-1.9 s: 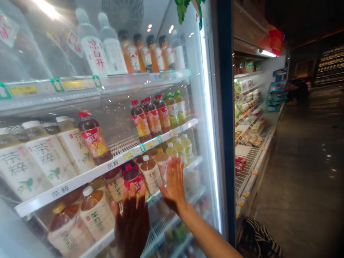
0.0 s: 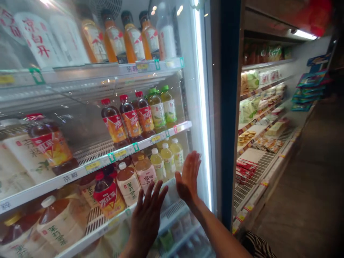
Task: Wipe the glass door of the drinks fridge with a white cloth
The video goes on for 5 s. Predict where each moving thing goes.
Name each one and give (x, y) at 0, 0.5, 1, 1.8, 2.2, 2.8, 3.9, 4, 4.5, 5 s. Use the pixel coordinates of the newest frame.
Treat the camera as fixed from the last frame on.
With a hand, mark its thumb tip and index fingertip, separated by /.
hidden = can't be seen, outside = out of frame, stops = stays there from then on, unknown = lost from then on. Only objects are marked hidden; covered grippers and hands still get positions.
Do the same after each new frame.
white cloth: (186, 166) (144, 180) (45, 211) (65, 214) (69, 201) (29, 150) (100, 211) (103, 203) (70, 256) (95, 210)
left hand: (157, 206)/(167, 187) (112, 231)/(117, 213) (18, 241)/outside (12, 246)/outside (12, 246)/outside (9, 249)/outside (18, 245)/outside (20, 245)/outside (18, 246)/outside (19, 246)/outside
right hand: (175, 178)/(188, 163) (134, 196)/(145, 178) outside/(12, 221) (59, 255)/(35, 223) (69, 241)/(36, 218) (37, 217)/outside (94, 250)/(75, 236) (91, 246)/(77, 225) outside (93, 253)/(70, 237)

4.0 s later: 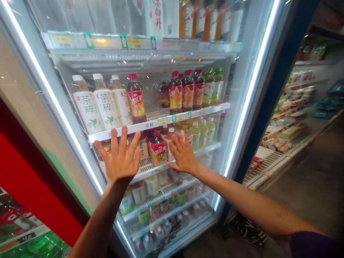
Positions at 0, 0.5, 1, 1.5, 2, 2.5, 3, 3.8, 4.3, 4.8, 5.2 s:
white cloth: (178, 141) (162, 165) (172, 145) (191, 131) (218, 106) (231, 61) (191, 31) outside outside (233, 23) (263, 6)
left hand: (139, 151)/(140, 134) (139, 151)/(140, 133) (139, 151)/(140, 134) (171, 150)/(178, 132) (202, 113)/(215, 91) (194, 97)/(207, 66) (154, 42)/outside (91, 37)/outside (118, 39)/outside (215, 25)/outside (236, 28)/outside
right hand: (165, 169)/(166, 149) (164, 176)/(157, 162) (168, 172)/(163, 154) (180, 158)/(182, 136) (210, 129)/(215, 99) (212, 98)/(227, 55) (185, 64)/(174, 3) (107, 31)/outside (145, 19)/outside (213, 51)/outside (240, 40)/outside

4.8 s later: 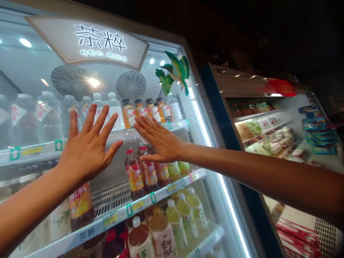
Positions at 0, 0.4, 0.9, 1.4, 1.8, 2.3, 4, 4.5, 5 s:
white cloth: (148, 130) (174, 115) (187, 110) (138, 239) (115, 249) (148, 216) hidden (161, 213) (109, 212)
left hand: (121, 142)/(117, 112) (151, 135)/(146, 109) (154, 142)/(149, 116) (112, 249)/(104, 221) outside outside unknown
right hand: (142, 148)/(140, 111) (168, 135)/(168, 103) (168, 138)/(175, 108) (122, 253)/(125, 204) outside/(100, 237) (130, 250)/(140, 209) unknown

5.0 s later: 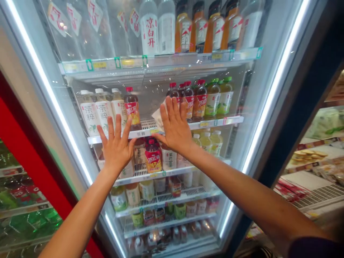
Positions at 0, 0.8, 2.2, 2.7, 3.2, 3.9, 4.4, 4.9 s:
white cloth: (162, 118) (176, 176) (238, 133) (202, 145) (155, 167) (138, 166) (176, 161) (234, 132)
left hand: (136, 140)/(131, 121) (152, 181)/(154, 169) (202, 162)/(214, 148) (169, 161)/(174, 148) (140, 172)/(141, 160) (127, 176)/(123, 164) (160, 168)/(163, 155) (195, 158)/(204, 145)
right hand: (148, 147)/(153, 117) (169, 176)/(182, 164) (226, 145)/(244, 133) (194, 151)/(204, 138) (155, 166)/(153, 154) (138, 170)/(134, 157) (173, 162)/(173, 149) (223, 141)/(235, 127)

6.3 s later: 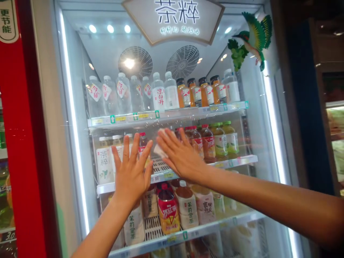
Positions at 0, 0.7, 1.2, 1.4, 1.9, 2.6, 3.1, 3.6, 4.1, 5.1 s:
white cloth: (162, 146) (139, 115) (185, 133) (216, 103) (233, 123) (227, 117) (175, 89) (138, 165) (161, 185) (251, 172)
left hand: (148, 160)/(151, 141) (116, 151)/(112, 129) (168, 137)/(170, 114) (194, 131)/(199, 108) (213, 129)/(220, 106) (188, 132)/(199, 107) (150, 135)/(151, 114) (127, 181)/(121, 158) (135, 190)/(135, 170) (228, 183)/(234, 163)
right hand: (163, 152)/(156, 134) (133, 133)/(125, 114) (186, 132)/(177, 115) (207, 118)/(209, 96) (234, 122)/(233, 101) (223, 126)/(226, 94) (163, 116)/(163, 85) (130, 182)/(131, 145) (152, 199)/(153, 169) (240, 184)/(246, 159)

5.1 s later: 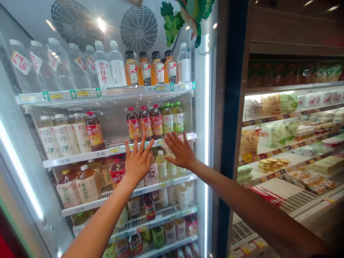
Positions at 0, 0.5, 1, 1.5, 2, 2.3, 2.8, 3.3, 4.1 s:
white cloth: (169, 145) (160, 146) (90, 168) (84, 163) (122, 171) (155, 151) (178, 156) (167, 148) (97, 151)
left hand: (150, 154)/(154, 139) (120, 163)/(119, 148) (73, 178)/(65, 163) (61, 188)/(54, 172) (93, 183)/(89, 167) (125, 173)/(124, 157) (158, 164)/(164, 150) (149, 159)/(152, 144) (79, 167)/(70, 152)
right hand: (163, 155)/(165, 135) (148, 155)/(159, 137) (88, 176)/(81, 156) (78, 180)/(74, 161) (120, 182)/(116, 163) (147, 168)/(148, 150) (172, 165)/(174, 147) (160, 158)/(163, 138) (91, 165)/(88, 142)

